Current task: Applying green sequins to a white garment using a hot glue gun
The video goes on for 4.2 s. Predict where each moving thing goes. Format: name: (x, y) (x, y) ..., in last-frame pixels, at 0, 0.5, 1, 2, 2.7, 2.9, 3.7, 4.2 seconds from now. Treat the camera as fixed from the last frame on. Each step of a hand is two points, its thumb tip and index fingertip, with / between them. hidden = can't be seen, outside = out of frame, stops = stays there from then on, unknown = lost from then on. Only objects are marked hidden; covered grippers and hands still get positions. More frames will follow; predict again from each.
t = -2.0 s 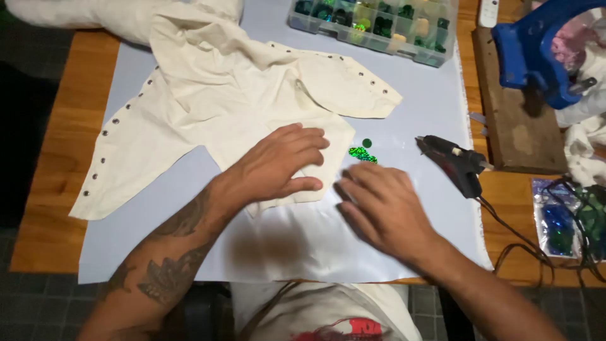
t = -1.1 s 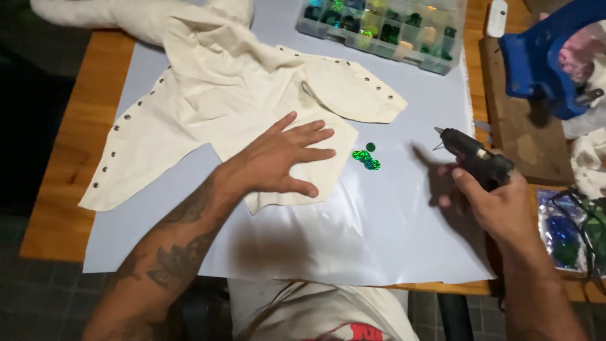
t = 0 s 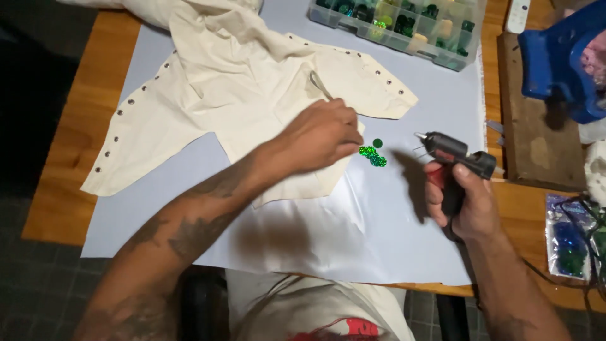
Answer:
black hot glue gun: (457, 158) (449, 163) (437, 172) (364, 183) stops
left hand: (359, 153)/(357, 149) (379, 147)/(382, 142) (351, 161)/(362, 137) (318, 196)/(335, 155) stops
right hand: (461, 169)/(427, 168) (446, 173)/(421, 173) (434, 182)/(412, 186) (353, 185)/(372, 219) (355, 197)/(378, 226) (351, 193)/(374, 225) (358, 197)/(385, 229) (355, 194)/(379, 228)

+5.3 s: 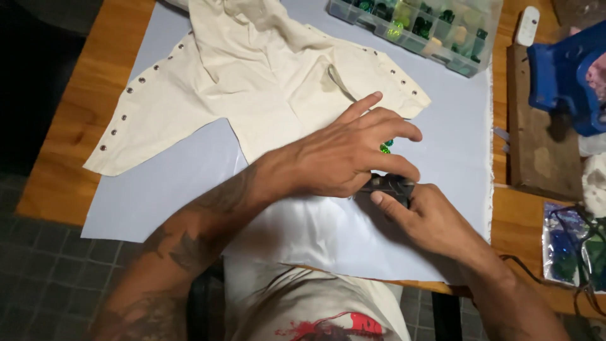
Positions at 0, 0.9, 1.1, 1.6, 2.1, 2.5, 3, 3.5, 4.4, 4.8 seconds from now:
black hot glue gun: (390, 187) (382, 191) stops
left hand: (357, 166)/(412, 178) (434, 277)/(414, 198) (439, 270)/(417, 197) (430, 275)/(415, 200) (430, 269)/(411, 201) (429, 271)/(408, 201) (427, 271)/(406, 204) (429, 274)/(410, 206) stops
right hand: (376, 197)/(411, 219) (374, 205)/(412, 222) (375, 202)/(409, 217) (374, 206)/(409, 226) (375, 205)/(405, 223) (374, 207)/(409, 225) (379, 212)/(407, 228) (376, 210)/(410, 232) (380, 208)/(414, 226) (379, 208)/(409, 229)

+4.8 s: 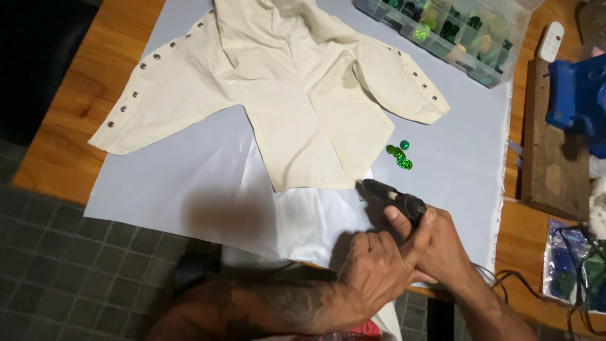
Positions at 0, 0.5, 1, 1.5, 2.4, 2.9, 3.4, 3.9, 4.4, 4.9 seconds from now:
black hot glue gun: (395, 198) (394, 199) (392, 198) (392, 199) (395, 195) (393, 193) (399, 187) (397, 183) (396, 188) (398, 191)
left hand: (436, 279)/(429, 213) (433, 279)/(428, 214) (429, 276)/(424, 212) (430, 279)/(423, 212) (433, 278)/(429, 210) (360, 147)/(363, 129) (342, 173)/(350, 153) (341, 176)/(351, 154) (341, 176)/(350, 153) (340, 189)/(351, 153)
right hand: (390, 212)/(419, 235) (389, 213)/(424, 237) (387, 211)/(416, 236) (387, 212)/(419, 235) (390, 207)/(423, 231) (386, 203)/(413, 228) (399, 200)/(415, 228) (390, 189)/(408, 225) (393, 204)/(414, 213) (398, 204)/(416, 235)

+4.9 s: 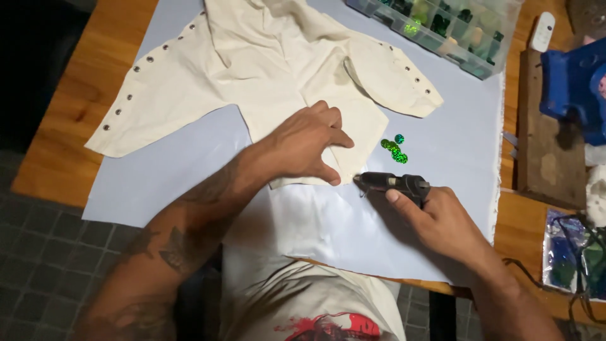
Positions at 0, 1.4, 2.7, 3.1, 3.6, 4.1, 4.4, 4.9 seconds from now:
black hot glue gun: (395, 184) (423, 169) (488, 158) stops
green sequin: (402, 158) (402, 158) (402, 158) (402, 159) (361, 169) (360, 168) (359, 172) (352, 176)
left hand: (337, 183)/(347, 147) (337, 183)/(350, 147) (335, 182)/(352, 145) (334, 183)/(346, 148) (354, 168)/(349, 162) (356, 169)/(344, 167) (359, 176)/(343, 176) (339, 176)/(340, 167)
right hand: (395, 196)/(415, 226) (412, 188)/(431, 174) (451, 179)/(475, 162) (402, 164)/(411, 162) (363, 172)/(365, 162) (361, 179)/(362, 170) (362, 181)/(360, 178) (360, 179)/(359, 180)

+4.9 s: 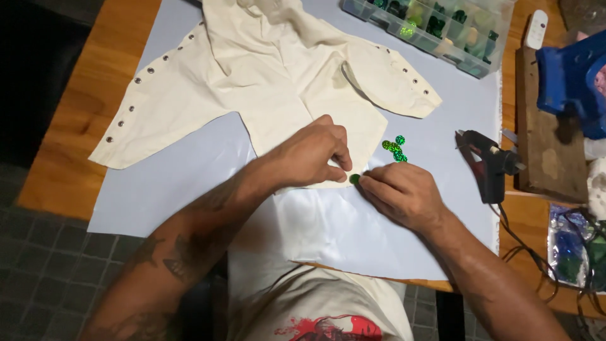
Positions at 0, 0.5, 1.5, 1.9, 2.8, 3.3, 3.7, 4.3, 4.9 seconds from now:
green sequin: hidden hidden hidden hidden (402, 158) (402, 161) (374, 168) (370, 157) (372, 160)
left hand: (341, 179)/(342, 171) (341, 182)/(341, 171) (341, 184)/(338, 174) (341, 184)/(338, 174) (341, 183)/(340, 172) (348, 179)/(350, 164) (368, 168)/(362, 166) (363, 159)/(361, 161) (369, 161)/(363, 166)
right hand: (362, 181)/(362, 183) (363, 182)/(361, 183) (369, 182)/(357, 181) (367, 185)/(355, 184) (412, 156)/(408, 148) (406, 165)/(410, 161) (379, 167)/(380, 167) (374, 156)/(374, 158) (378, 155)/(376, 164)

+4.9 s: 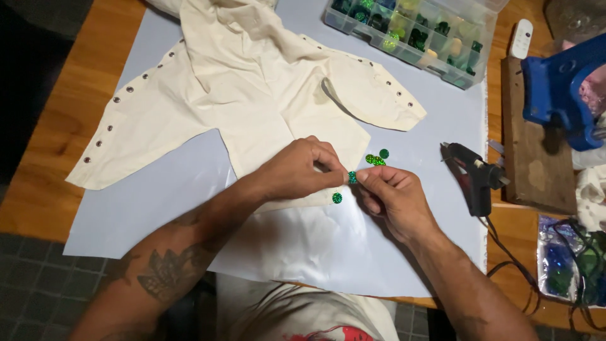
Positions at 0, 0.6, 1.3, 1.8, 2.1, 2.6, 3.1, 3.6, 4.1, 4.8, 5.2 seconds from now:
green sequin: (352, 177) (353, 173) (349, 181) (339, 193) stops
left hand: (347, 180)/(342, 184) (345, 180)/(341, 185) (344, 183)/(338, 183) (329, 190)/(330, 184) (329, 190)/(331, 182) (326, 191)/(331, 191) (325, 190)/(328, 186) stops
right hand: (359, 172)/(358, 180) (358, 174)/(355, 176) (354, 180)/(355, 181) (348, 190)/(350, 196) (345, 188)/(352, 195) (341, 194)/(349, 197) (352, 195)/(347, 191) (341, 210)/(337, 202) (337, 205)/(338, 203) (345, 208)/(339, 200) (339, 208)/(338, 201)

